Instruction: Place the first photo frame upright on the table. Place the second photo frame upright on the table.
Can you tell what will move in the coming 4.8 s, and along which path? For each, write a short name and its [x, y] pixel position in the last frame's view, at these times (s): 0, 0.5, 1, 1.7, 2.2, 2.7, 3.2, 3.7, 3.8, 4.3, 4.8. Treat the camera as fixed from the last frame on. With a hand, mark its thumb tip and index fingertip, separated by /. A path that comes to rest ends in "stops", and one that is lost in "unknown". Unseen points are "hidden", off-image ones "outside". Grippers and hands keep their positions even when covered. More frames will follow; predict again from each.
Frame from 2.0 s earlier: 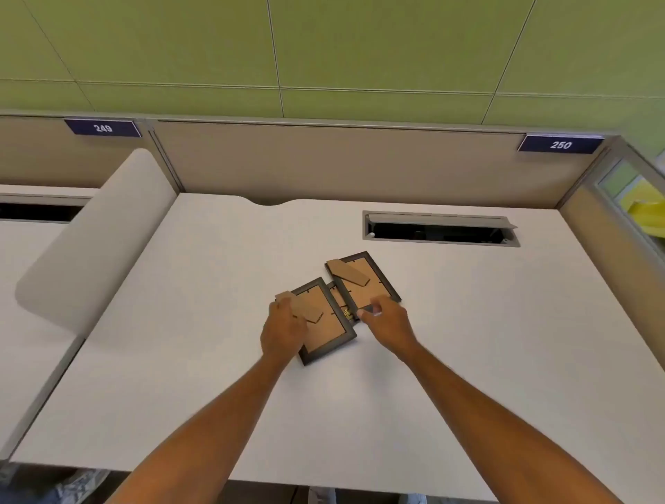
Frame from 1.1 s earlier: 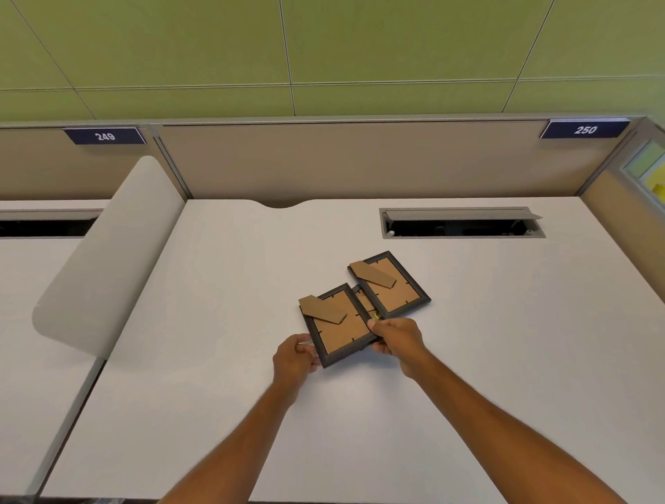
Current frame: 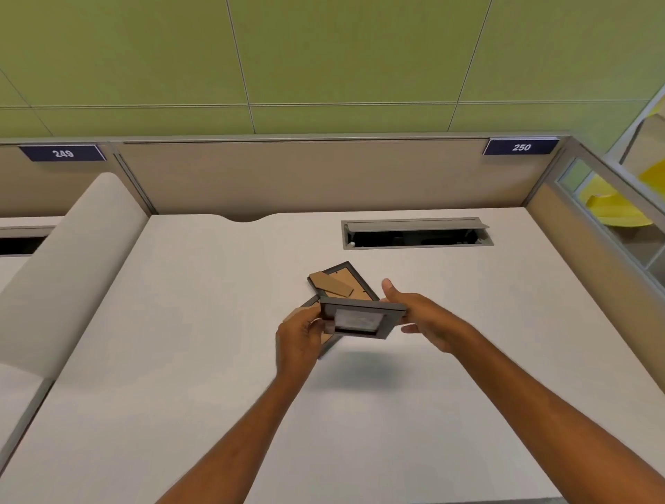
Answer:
brown photo frame with birthday picture: [359, 317] [429, 309] [458, 285] [445, 260] stops
left hand: [317, 325]/[329, 315] [394, 307]/[400, 302] [433, 283]/[429, 282] [425, 254]/[420, 255] [422, 257]/[416, 260] [424, 258]/[414, 264] [393, 272]/[394, 288] [337, 306]/[347, 315] [335, 307]/[344, 314] [331, 311]/[337, 313] [321, 310]/[331, 306]
right hand: [388, 279]/[371, 309] [462, 273]/[435, 297] [485, 258]/[464, 275] [470, 240]/[453, 249] [466, 243]/[453, 251] [484, 250]/[465, 263] [467, 283]/[458, 291] [404, 296]/[402, 299] [395, 295]/[395, 298] [384, 298]/[386, 300] [379, 296]/[380, 297]

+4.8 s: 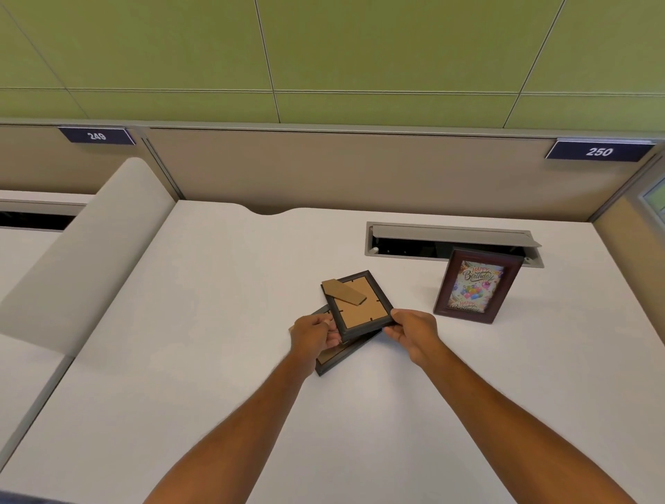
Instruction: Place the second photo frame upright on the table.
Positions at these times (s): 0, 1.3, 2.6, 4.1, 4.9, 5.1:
brown photo frame with donut picture: [359, 306] [356, 292] [501, 348] [571, 305] stops
left hand: [325, 325]/[335, 324] [315, 291]/[321, 279] [457, 330]/[469, 328] [542, 311]/[543, 282] [532, 334]/[539, 331] [510, 340]/[519, 343]
right hand: [391, 317]/[393, 317] [408, 249]/[398, 271] [583, 325]/[518, 327] [645, 292]/[582, 291] [620, 333]/[604, 340] [617, 349]/[602, 355]

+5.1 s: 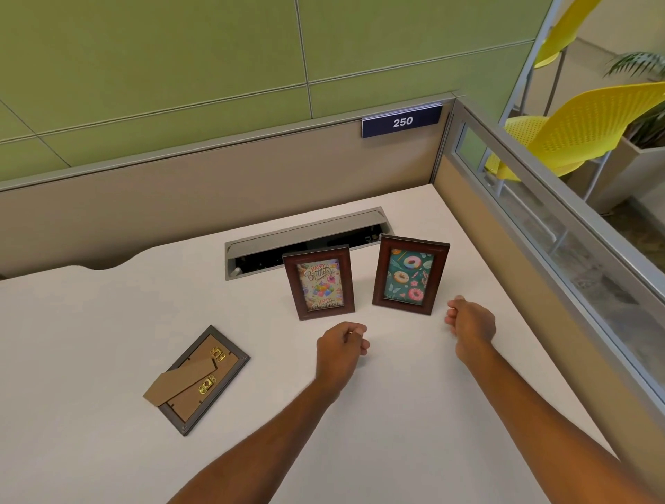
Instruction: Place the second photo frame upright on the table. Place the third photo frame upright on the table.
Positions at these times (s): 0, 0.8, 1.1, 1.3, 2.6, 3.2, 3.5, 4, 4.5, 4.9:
black photo frame with flower picture: [199, 379] [199, 379] [199, 379] [200, 381] [184, 375] [164, 350] [169, 354] [199, 362] [218, 346] [229, 330]
left hand: [354, 332]/[363, 331] [230, 377]/[240, 382] [165, 397]/[174, 390] [156, 411]/[155, 391] [176, 424]/[159, 385] [146, 394]/[144, 360] [143, 378]/[145, 357] [151, 365]/[175, 359] [172, 334]/[194, 329] [189, 317]/[205, 316]
right hand: [452, 303]/[445, 311] [294, 369]/[294, 380] [247, 375]/[256, 375] [226, 373]/[246, 358] [199, 370]/[207, 364] [151, 336]/[160, 337] [190, 325]/[193, 328] [204, 340]/[209, 336] [225, 327]/[225, 320] [236, 310]/[240, 302]

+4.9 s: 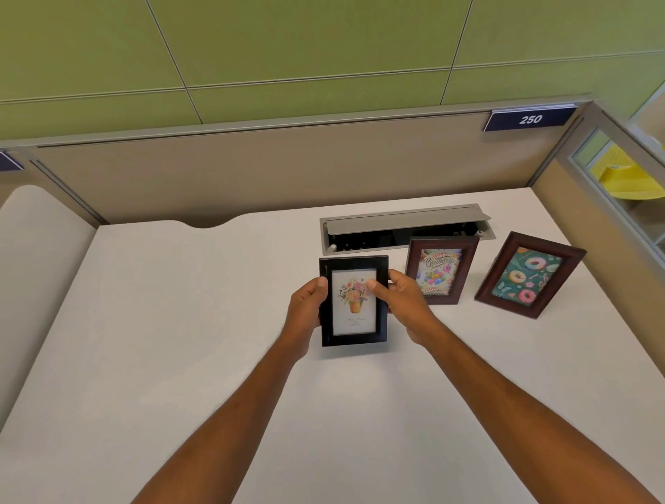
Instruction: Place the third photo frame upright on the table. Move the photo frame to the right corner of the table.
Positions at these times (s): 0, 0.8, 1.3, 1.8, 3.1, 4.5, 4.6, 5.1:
brown photo frame with donut picture: [527, 275] [527, 275] [527, 275] [527, 275] [529, 276] [552, 198] [549, 190] [541, 183]
black photo frame with flower picture: [354, 300] [349, 278] stops
left hand: [325, 282]/[340, 283] [316, 252]/[333, 257] [316, 252]/[329, 258] [295, 298]/[300, 308] [542, 298]/[517, 272] [547, 216]/[536, 192] [544, 209]/[535, 186] [528, 199]/[521, 179]
right hand: [370, 282]/[370, 275] [377, 247]/[367, 254] [377, 250]/[365, 258] [378, 284]/[384, 275] [605, 256]/[572, 275] [620, 168]/[578, 180] [615, 161]/[576, 173] [600, 156]/[566, 168]

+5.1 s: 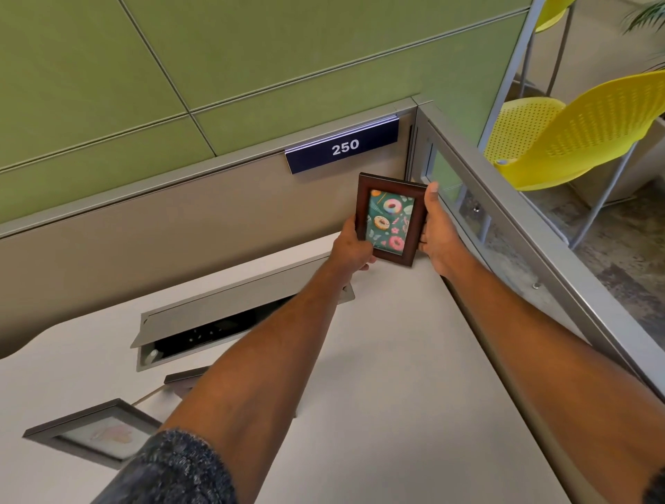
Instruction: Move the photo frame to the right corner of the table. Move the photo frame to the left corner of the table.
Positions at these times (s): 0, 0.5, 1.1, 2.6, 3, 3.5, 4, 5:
black photo frame with flower picture: [104, 435] [104, 435] [104, 435] [104, 435] [104, 435] [101, 445] [87, 449] outside
left hand: [368, 250]/[362, 221] [368, 250]/[359, 220] [371, 258]/[365, 242] outside outside/[38, 483] [45, 489]/[57, 455] outside/[36, 462] outside
right hand: [433, 184]/[403, 203] [431, 185]/[402, 206] [436, 236]/[428, 246] [121, 481]/[131, 482] [85, 449]/[136, 411] [106, 406]/[110, 415] [93, 398]/[89, 415] outside

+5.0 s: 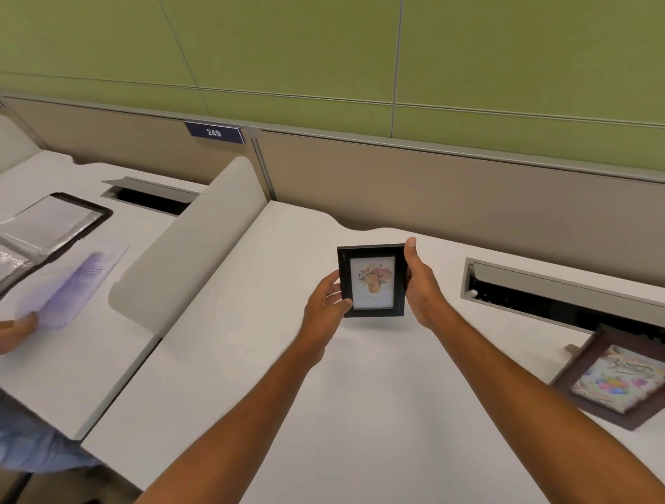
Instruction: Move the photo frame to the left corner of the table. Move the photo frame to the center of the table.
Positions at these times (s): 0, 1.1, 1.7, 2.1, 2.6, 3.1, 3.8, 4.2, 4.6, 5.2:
black photo frame with flower picture: [372, 281] [267, 206] [263, 204] stops
left hand: [345, 300]/[339, 272] [251, 219]/[242, 201] [248, 217]/[238, 200] [248, 220]/[236, 205] [249, 237]/[246, 229] [296, 277]/[301, 277] [455, 357]/[460, 361] [541, 387]/[549, 384] [574, 377]/[573, 365] [582, 369]/[578, 348]
right hand: [405, 239]/[378, 257] [282, 173]/[270, 186] [276, 170]/[266, 184] [274, 169]/[265, 185] [289, 187]/[295, 203] [330, 237]/[325, 253] [524, 359]/[515, 358] outside/[650, 414] outside outside/[651, 364]

